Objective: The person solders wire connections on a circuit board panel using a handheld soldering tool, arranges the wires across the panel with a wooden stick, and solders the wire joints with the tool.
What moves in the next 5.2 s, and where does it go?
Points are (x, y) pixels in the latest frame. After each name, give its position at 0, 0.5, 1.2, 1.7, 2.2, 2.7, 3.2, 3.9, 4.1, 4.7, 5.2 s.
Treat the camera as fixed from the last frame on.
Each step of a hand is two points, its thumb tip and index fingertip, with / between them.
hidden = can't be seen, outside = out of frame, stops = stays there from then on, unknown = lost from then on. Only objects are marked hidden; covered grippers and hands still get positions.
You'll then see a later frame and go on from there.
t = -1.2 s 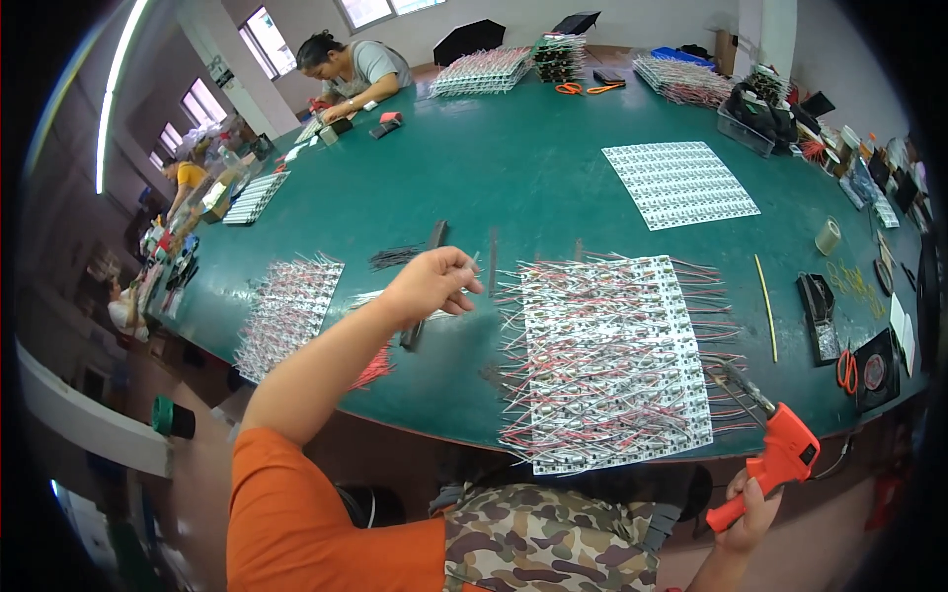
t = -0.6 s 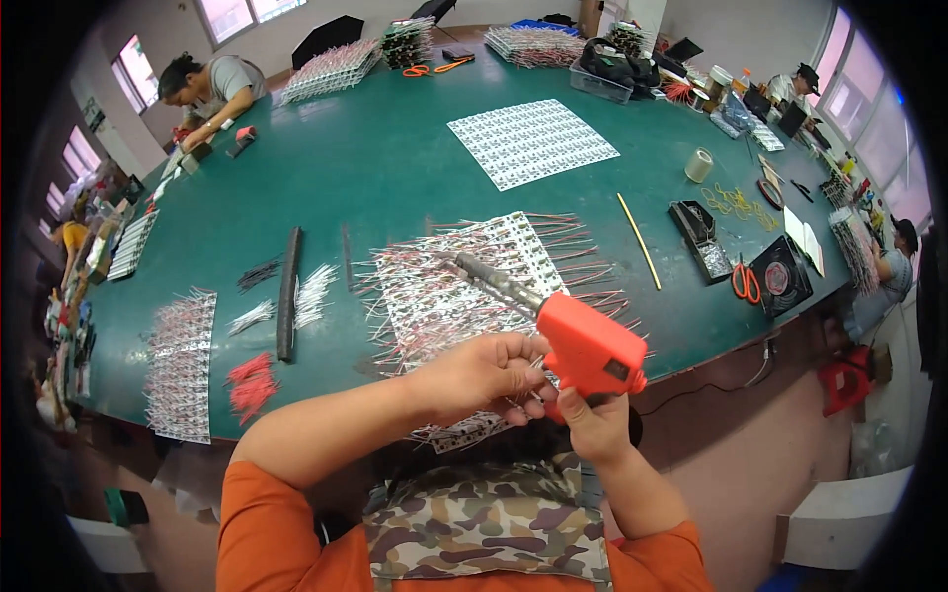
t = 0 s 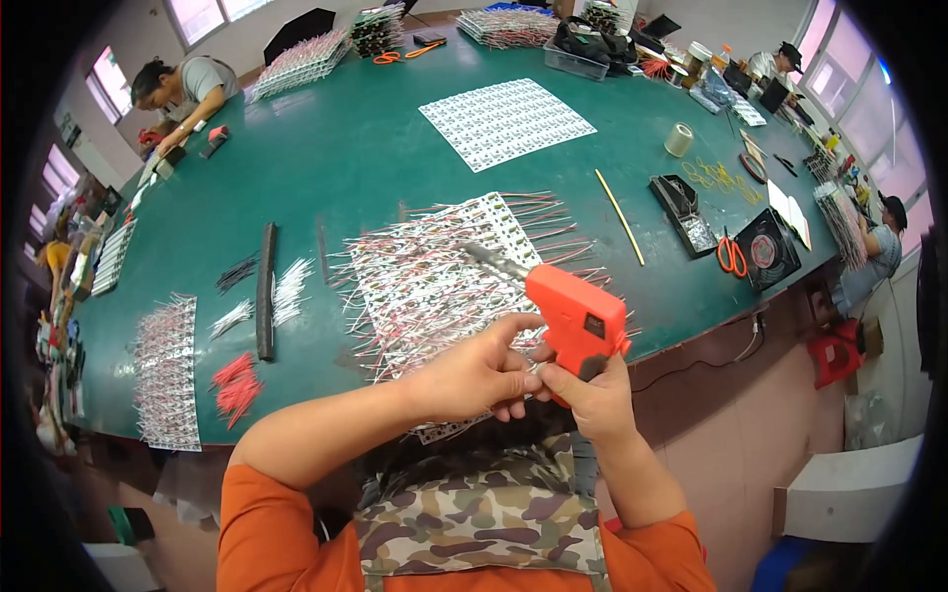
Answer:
orange soldering gun: (570, 314) (583, 324) (592, 349) (612, 332) (640, 300) (626, 291) (630, 306) (662, 244) (616, 250) (570, 250) (746, 37)
white circuit board panel with red and white wires: (449, 299) (449, 299) (449, 299) (449, 299) (449, 299) (470, 319) (471, 342) (471, 328) stops
small bunch of short white wires: (533, 370) (536, 381) (550, 374) (560, 378) (514, 315) (473, 260) (440, 217) (445, 188) (464, 218) hidden hidden
left hand: (538, 377)/(542, 327) (545, 376)/(548, 372) (552, 368)/(554, 383) (562, 380)/(557, 389) (511, 290)/(519, 289) (451, 213)/(444, 217) (436, 218)/(434, 220) (430, 197)/(437, 192) (443, 225)/(453, 219) (449, 235)/(459, 228) (453, 234)/(455, 231)
right hand: (546, 366)/(553, 331) (548, 369)/(560, 342) (562, 389)/(564, 353) (572, 371)/(581, 357) (603, 335)/(610, 314) (606, 319)/(604, 300) (616, 341)/(607, 316) (646, 289)/(642, 248) (600, 292)/(602, 253) (558, 289)/(561, 268) (717, 70)/(716, 48)

